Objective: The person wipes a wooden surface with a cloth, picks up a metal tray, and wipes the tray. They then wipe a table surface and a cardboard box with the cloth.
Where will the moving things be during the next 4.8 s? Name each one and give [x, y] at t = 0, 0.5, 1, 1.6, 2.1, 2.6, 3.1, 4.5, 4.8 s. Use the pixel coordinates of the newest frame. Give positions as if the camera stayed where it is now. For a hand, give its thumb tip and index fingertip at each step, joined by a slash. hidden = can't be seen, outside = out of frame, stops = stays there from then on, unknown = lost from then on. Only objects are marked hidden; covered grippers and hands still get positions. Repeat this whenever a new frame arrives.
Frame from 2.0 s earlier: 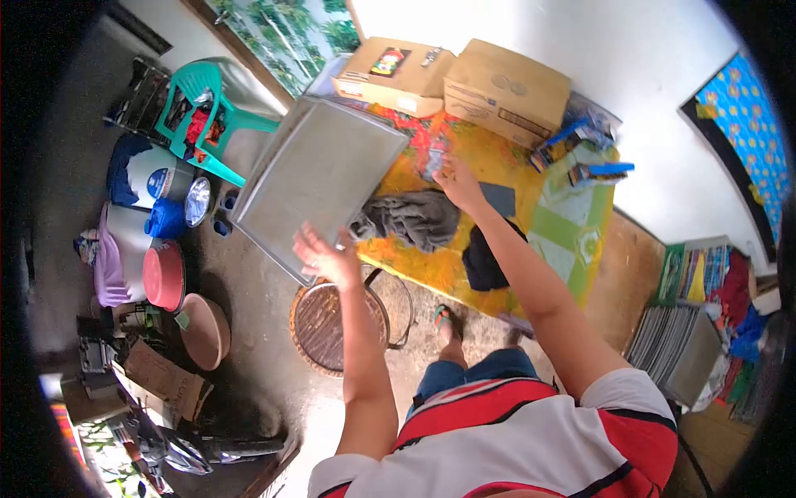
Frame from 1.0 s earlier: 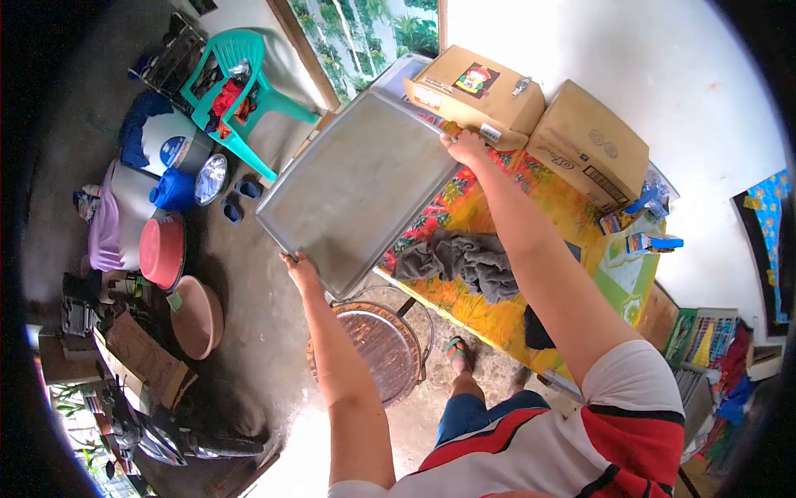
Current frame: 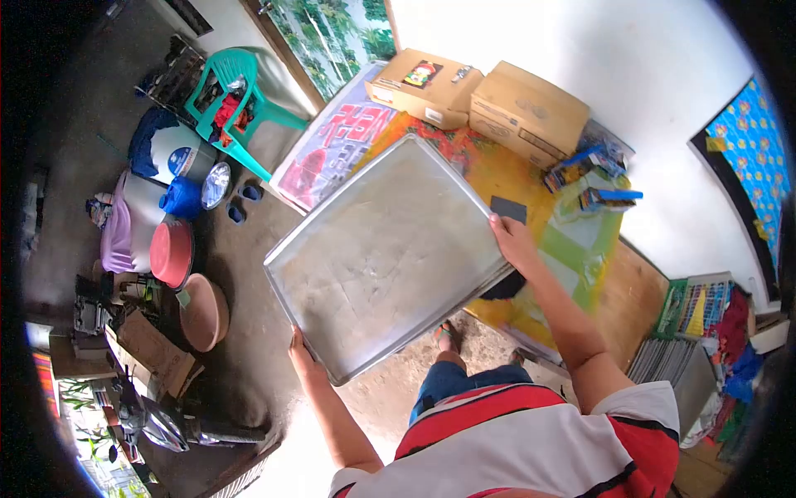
stack of metal baking trays: [386, 259] [548, 365] [580, 410] [603, 466] [667, 429] [690, 408] [691, 400] [691, 391] [691, 391]
left hand: [294, 325]/[305, 318] [435, 428]/[440, 416] [489, 456]/[493, 448] outside/[548, 493] [638, 452]/[633, 449] [680, 405]/[669, 403] [681, 388]/[666, 381] [654, 426]/[635, 420] [601, 472]/[576, 468]
right hand: [492, 216]/[496, 230] [622, 346]/[611, 349] [644, 392]/[634, 391] [665, 434]/[657, 432] [693, 424]/[687, 420] [696, 427]/[687, 429] [692, 427]/[693, 424] [680, 438]/[688, 422] [657, 457]/[659, 443]

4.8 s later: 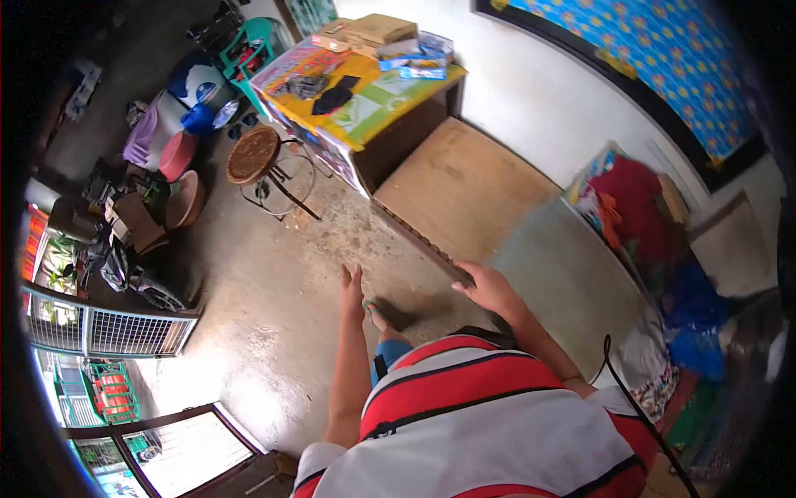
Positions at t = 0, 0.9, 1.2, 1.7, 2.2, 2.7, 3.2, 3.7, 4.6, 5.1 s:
gray cloth: [302, 86] [302, 86] [302, 86] [302, 86] [305, 86] [293, 49] [293, 68] stops
black cloth: [332, 100] [332, 100] [332, 100] [332, 100] [332, 100] [332, 100] [332, 100] [325, 90] [364, 71] [323, 76]
dark square sandpaper sheet: [348, 82] [348, 82] [348, 82] [348, 82] [348, 82] [348, 82] [348, 82] [348, 82] [335, 76] [309, 58]
left hand: [360, 265]/[345, 266] [266, 177]/[271, 179] [269, 138]/[273, 142] [288, 105]/[287, 101] [300, 86]/[301, 79] [281, 44]/[281, 43] [285, 63]/[287, 61] [293, 62]/[276, 64] [323, 80]/[326, 78] [305, 63]/[304, 67]
right hand: [455, 285]/[458, 261] [293, 44]/[303, 32] [322, 73]/[328, 63] [317, 93]/[325, 76] [302, 92]/[312, 79] [296, 41]/[290, 46] [304, 64]/[315, 54] [322, 94]/[329, 86] [357, 73]/[371, 67] [325, 80]/[330, 74]

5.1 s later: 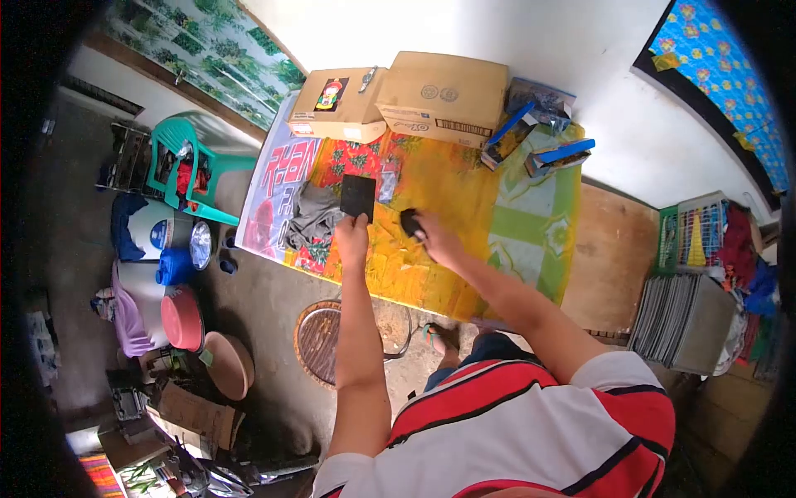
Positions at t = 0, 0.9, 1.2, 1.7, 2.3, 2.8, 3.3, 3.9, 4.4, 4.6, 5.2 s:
black cloth: [412, 223] [523, 220] [526, 222] [526, 222] [526, 222] [526, 222] [526, 222] [517, 220] [573, 134] [554, 132] [555, 140]
dark square sandpaper sheet: [358, 197] [439, 97] stops
open blue carton with yellowish contents: [509, 136] [509, 136] [510, 134] [497, 152] [476, 163] [484, 158] [484, 158] hidden hidden hidden hidden
narrow blue carton: [560, 157] [560, 157] [554, 158] [554, 163] [465, 204] [478, 193] stops
open blue carton with dark plastic packets: [542, 102] [542, 102] [542, 102] [542, 102] [542, 102] [541, 102] [518, 141] [460, 168] stops
left hand: [363, 215]/[362, 220] [507, 171]/[469, 143] [505, 169]/[473, 143] [489, 185]/[463, 166] [437, 199]/[430, 174] [437, 198]/[401, 175] [434, 206]/[390, 181] [463, 202]/[448, 169] [453, 233]/[415, 204] [442, 241]/[407, 215] [427, 245]/[396, 222]
right hand: [422, 230]/[420, 214] [527, 211]/[538, 190] [574, 164]/[576, 132] [559, 176]/[553, 155] [479, 194]/[467, 185] [556, 127]/[554, 113] [552, 163]/[547, 154] [513, 208]/[526, 186] [570, 147]/[577, 133] [551, 145]/[555, 131] [558, 145]/[560, 134]

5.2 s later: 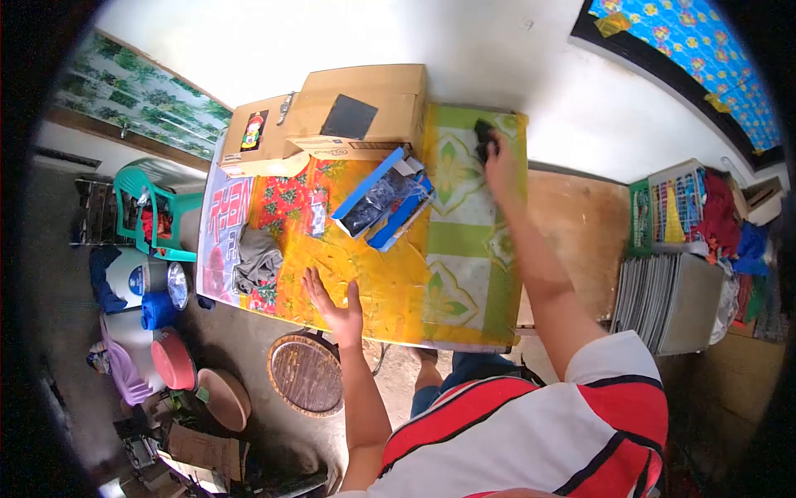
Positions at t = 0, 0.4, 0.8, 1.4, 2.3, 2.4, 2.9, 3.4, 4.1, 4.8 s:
black cloth: [485, 139] [457, 210] [458, 113] [438, 135] [483, 208] [506, 193] [506, 252] [469, 253] [486, 251] [370, 224]
narrow blue carton: [402, 215] [402, 215] [388, 232] [389, 234] [404, 225] [408, 223] [429, 211] [462, 200] [494, 178] [489, 180]
open blue carton with dark plastic packets: [378, 194] [378, 194] [376, 195] [371, 207] [385, 197] [391, 195] [416, 178] [441, 174] [475, 152] [472, 158]
left hand: [352, 284]/[314, 268] [368, 278]/[334, 257] [391, 254]/[328, 230] [379, 249]/[336, 219] [396, 236]/[342, 211] [400, 236]/[346, 211] [419, 233]/[373, 200] [451, 232]/[391, 198] [486, 207]/[431, 182] [322, 308]/[293, 302]
right hand: [490, 144]/[492, 131] [458, 215]/[444, 204] [457, 123]/[453, 111] [445, 149]/[436, 136] [490, 228]/[483, 213] [505, 212]/[500, 194] [494, 272]/[493, 250] [459, 269]/[461, 248] [466, 251]/[469, 231] [372, 234]/[365, 219]

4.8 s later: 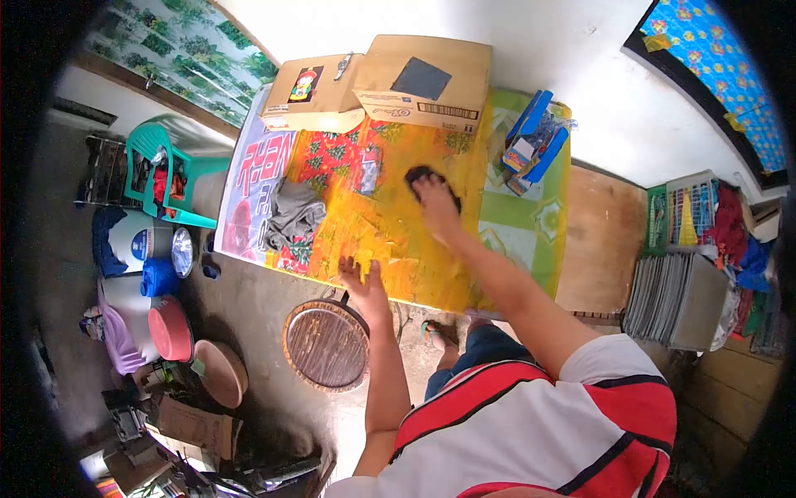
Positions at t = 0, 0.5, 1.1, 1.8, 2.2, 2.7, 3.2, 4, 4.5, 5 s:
black cloth: [427, 186] [402, 148] [473, 184] [467, 266] [427, 202] [375, 287] [401, 242] [456, 124] [456, 121] [463, 131]
left hand: [376, 262]/[342, 255] [392, 287]/[365, 273] [365, 307]/[349, 295] [355, 334]/[349, 323] [350, 330]/[345, 319] [338, 294]/[335, 285] [342, 258]/[337, 249] [391, 110]/[393, 114] [387, 109]/[403, 107] [383, 103]/[407, 102]
right hand: [427, 195]/[420, 181] [400, 162]/[389, 148] [465, 199]/[455, 185] [465, 279]/[458, 263] [428, 218]/[424, 199] [379, 301]/[358, 292] [410, 245]/[397, 238] [465, 122]/[482, 110] [468, 115]/[481, 109] [474, 125]/[487, 118]

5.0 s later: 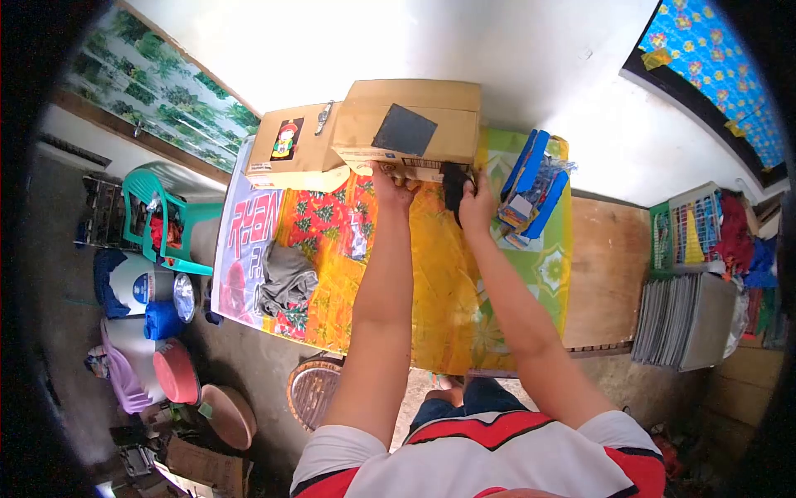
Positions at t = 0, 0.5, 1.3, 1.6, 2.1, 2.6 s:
black cloth: [454, 187] [439, 193] [462, 202] [417, 213] [345, 231] [437, 226]
right hand: [465, 179]/[479, 168] [454, 170]/[478, 162] [449, 210]/[464, 191] [388, 177]/[397, 159] [359, 254]/[347, 241] [444, 246]/[435, 229]

